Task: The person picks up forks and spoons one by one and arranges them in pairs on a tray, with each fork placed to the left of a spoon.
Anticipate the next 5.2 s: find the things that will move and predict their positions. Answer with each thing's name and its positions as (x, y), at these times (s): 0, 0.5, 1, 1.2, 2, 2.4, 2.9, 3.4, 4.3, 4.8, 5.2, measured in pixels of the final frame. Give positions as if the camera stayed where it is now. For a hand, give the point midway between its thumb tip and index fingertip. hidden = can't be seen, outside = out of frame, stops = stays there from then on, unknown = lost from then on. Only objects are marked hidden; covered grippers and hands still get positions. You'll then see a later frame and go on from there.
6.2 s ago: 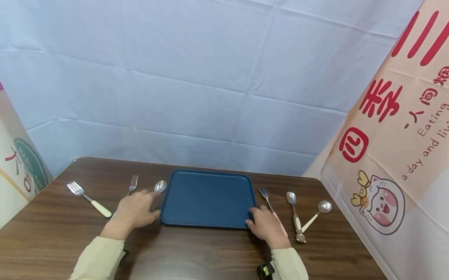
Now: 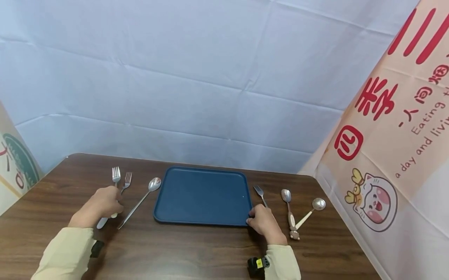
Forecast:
cream-handled fork: (116, 191) (130, 191) (145, 188) (149, 188) (164, 189) (168, 189) stops
left hand: (122, 206) (140, 207) (152, 204) (157, 203) (170, 202) (174, 203) (175, 204) (174, 205) (173, 206) (173, 205) (177, 203)

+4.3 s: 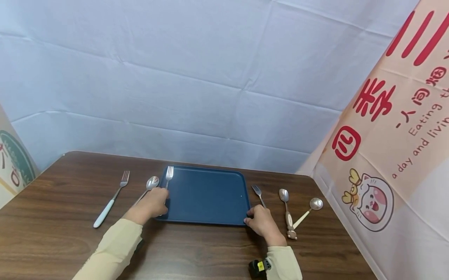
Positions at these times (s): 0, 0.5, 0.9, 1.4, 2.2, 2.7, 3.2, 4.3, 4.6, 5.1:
left hand: (170, 205) (171, 204) (175, 202) (174, 203) (158, 202) (146, 206) (142, 209) stops

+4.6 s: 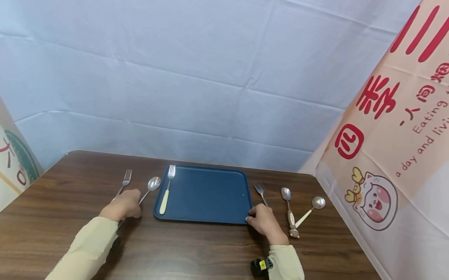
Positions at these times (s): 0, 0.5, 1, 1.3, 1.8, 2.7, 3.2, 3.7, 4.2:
long all-steel spoon: (140, 201) (140, 202) (138, 204) (138, 203) (138, 202) (138, 196) (142, 195) (153, 190) (166, 189)
left hand: (141, 209) (141, 209) (141, 209) (138, 208) (137, 207) (138, 202) (143, 200) (155, 195) (168, 193)

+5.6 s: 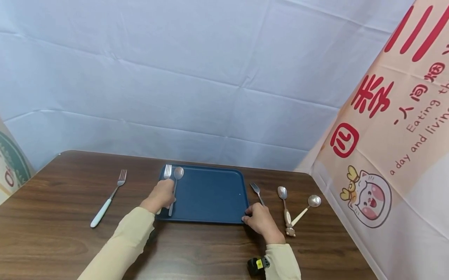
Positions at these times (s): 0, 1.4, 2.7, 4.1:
left hand: (179, 197) (180, 194) (190, 199) (156, 201)

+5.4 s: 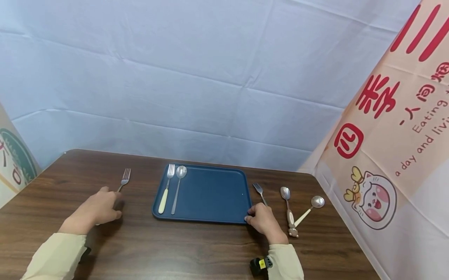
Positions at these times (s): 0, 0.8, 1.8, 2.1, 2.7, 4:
light-blue-handled fork: (115, 195) (114, 196) (113, 195) (112, 194) (112, 190) (136, 189)
left hand: (127, 205) (116, 210) (116, 209) (116, 207) (115, 204) (142, 204)

